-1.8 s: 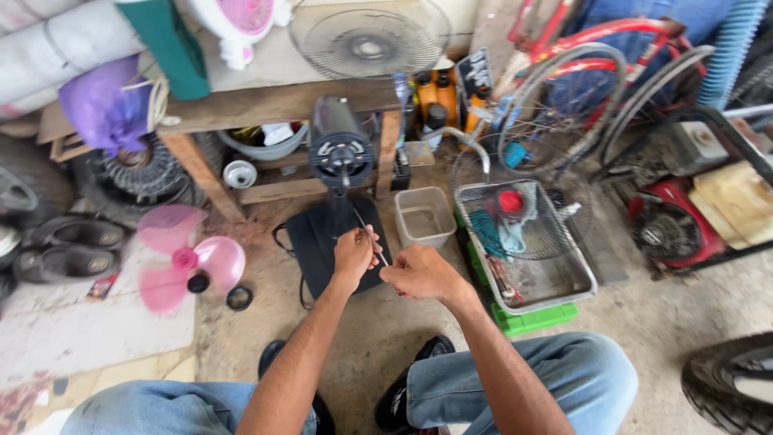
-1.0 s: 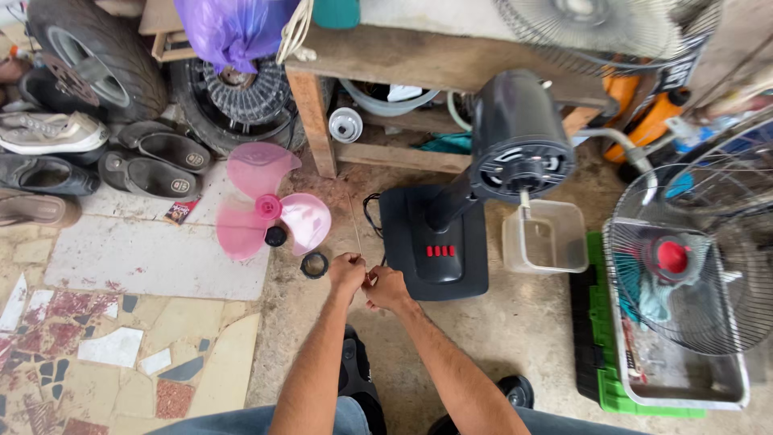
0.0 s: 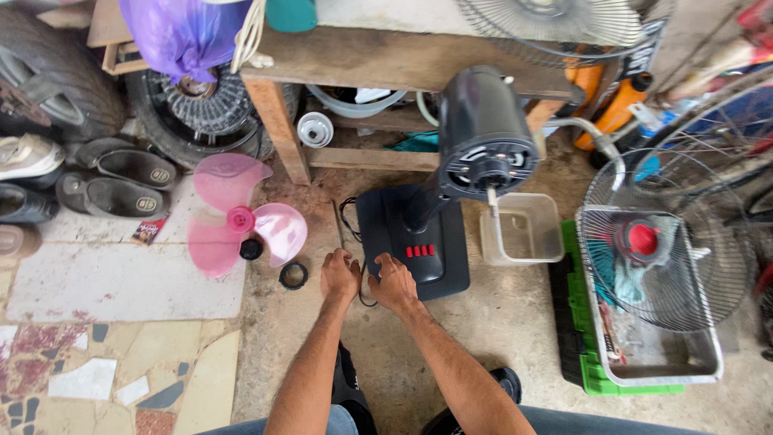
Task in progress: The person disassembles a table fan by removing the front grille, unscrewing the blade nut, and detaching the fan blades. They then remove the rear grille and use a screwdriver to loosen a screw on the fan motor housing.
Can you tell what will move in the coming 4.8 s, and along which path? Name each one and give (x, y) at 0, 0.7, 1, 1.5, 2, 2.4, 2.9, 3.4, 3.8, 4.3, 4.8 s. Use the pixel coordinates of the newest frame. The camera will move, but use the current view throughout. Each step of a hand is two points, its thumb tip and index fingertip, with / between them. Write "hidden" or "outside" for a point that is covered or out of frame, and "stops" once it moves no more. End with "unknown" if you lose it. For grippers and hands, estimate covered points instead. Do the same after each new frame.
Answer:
screwdriver with black dotted grip and white end: (608, 332) (608, 332) (608, 332) (611, 316) (631, 327) (620, 332) (524, 313) (425, 291) (376, 288) (355, 269) (357, 280)
left hand: (355, 264)/(349, 258) (505, 270)/(502, 260) (573, 286)/(570, 277) (600, 295)/(594, 287) (595, 293)/(589, 284) (569, 283)/(553, 281) (498, 275)/(493, 280) (416, 268)/(410, 264) (374, 267)/(366, 268) (355, 271)/(350, 264) (359, 273)/(351, 272)
right hand: (371, 278)/(379, 261) (532, 294)/(544, 281) (599, 328)/(600, 324) (606, 332)/(614, 323) (622, 335)/(627, 341) (611, 329)/(628, 348) (529, 319)/(534, 327) (428, 311)/(428, 283) (369, 299)/(382, 277) (357, 295)/(362, 274) (355, 307)/(362, 288)

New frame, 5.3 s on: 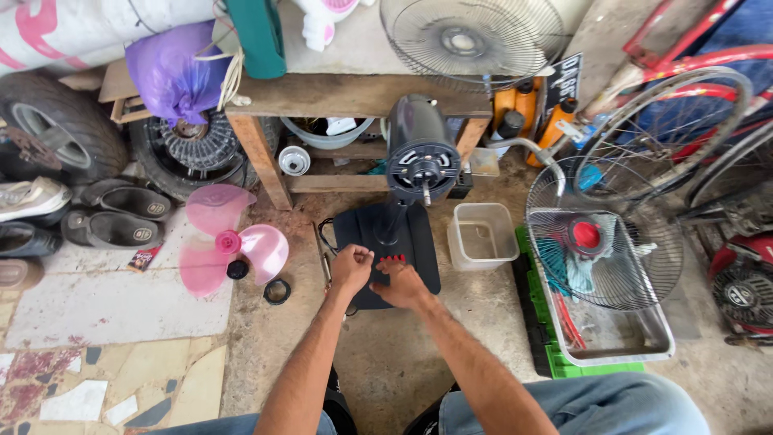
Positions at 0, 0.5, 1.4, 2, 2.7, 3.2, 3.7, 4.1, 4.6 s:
black wire fan grille with red hub: (587, 234) (587, 234) (586, 232) (615, 153) (479, 50) (462, 45) (459, 46) stops
left hand: (372, 253)/(365, 254) (469, 249)/(463, 249) (537, 259)/(522, 247) (543, 210)/(525, 183) (452, 45)/(416, 53) (431, 23)/(401, 43) (427, 46)/(401, 61) (410, 57)/(386, 66) (390, 106)/(362, 103)
right hand: (373, 286)/(379, 265) (487, 256)/(491, 261) (575, 297)/(564, 296) (614, 257)/(612, 249) (573, 74)/(548, 88) (534, 34)/(517, 67) (543, 49)/(523, 85) (532, 72)/(522, 97) (491, 127)/(491, 138)

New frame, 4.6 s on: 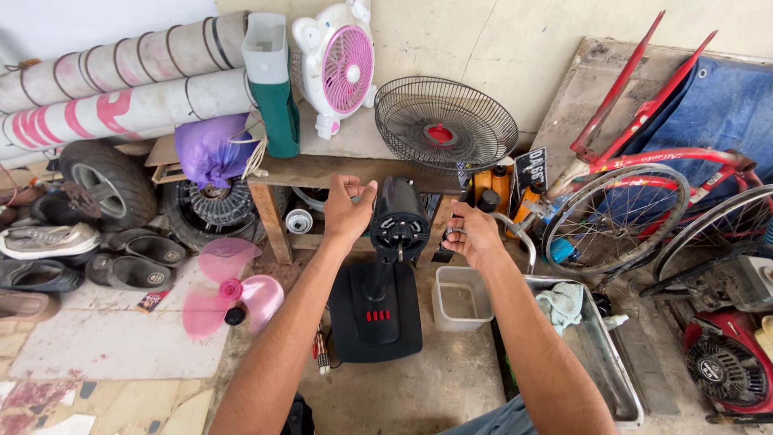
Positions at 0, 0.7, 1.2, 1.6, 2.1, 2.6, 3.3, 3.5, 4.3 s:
screwdriver with black dotted grip and white end: (321, 348) (321, 348) (321, 348) (320, 336) (341, 312) (377, 297) (409, 281) stops
left hand: (374, 183)/(354, 179) (314, 271)/(302, 273) (290, 321)/(288, 327) (306, 328)/(306, 336) (329, 289)/(338, 298) (375, 258)/(381, 264) (406, 253)/(408, 260) (407, 250)/(409, 259) (406, 247)/(405, 259)
right hand: (455, 203)/(456, 211) (370, 311)/(371, 315) (318, 363)/(330, 344) (321, 352)/(330, 344) (345, 332)/(352, 324) (367, 307)/(371, 305) (412, 288)/(402, 280) (412, 284)/(400, 278) (414, 275)/(390, 284)

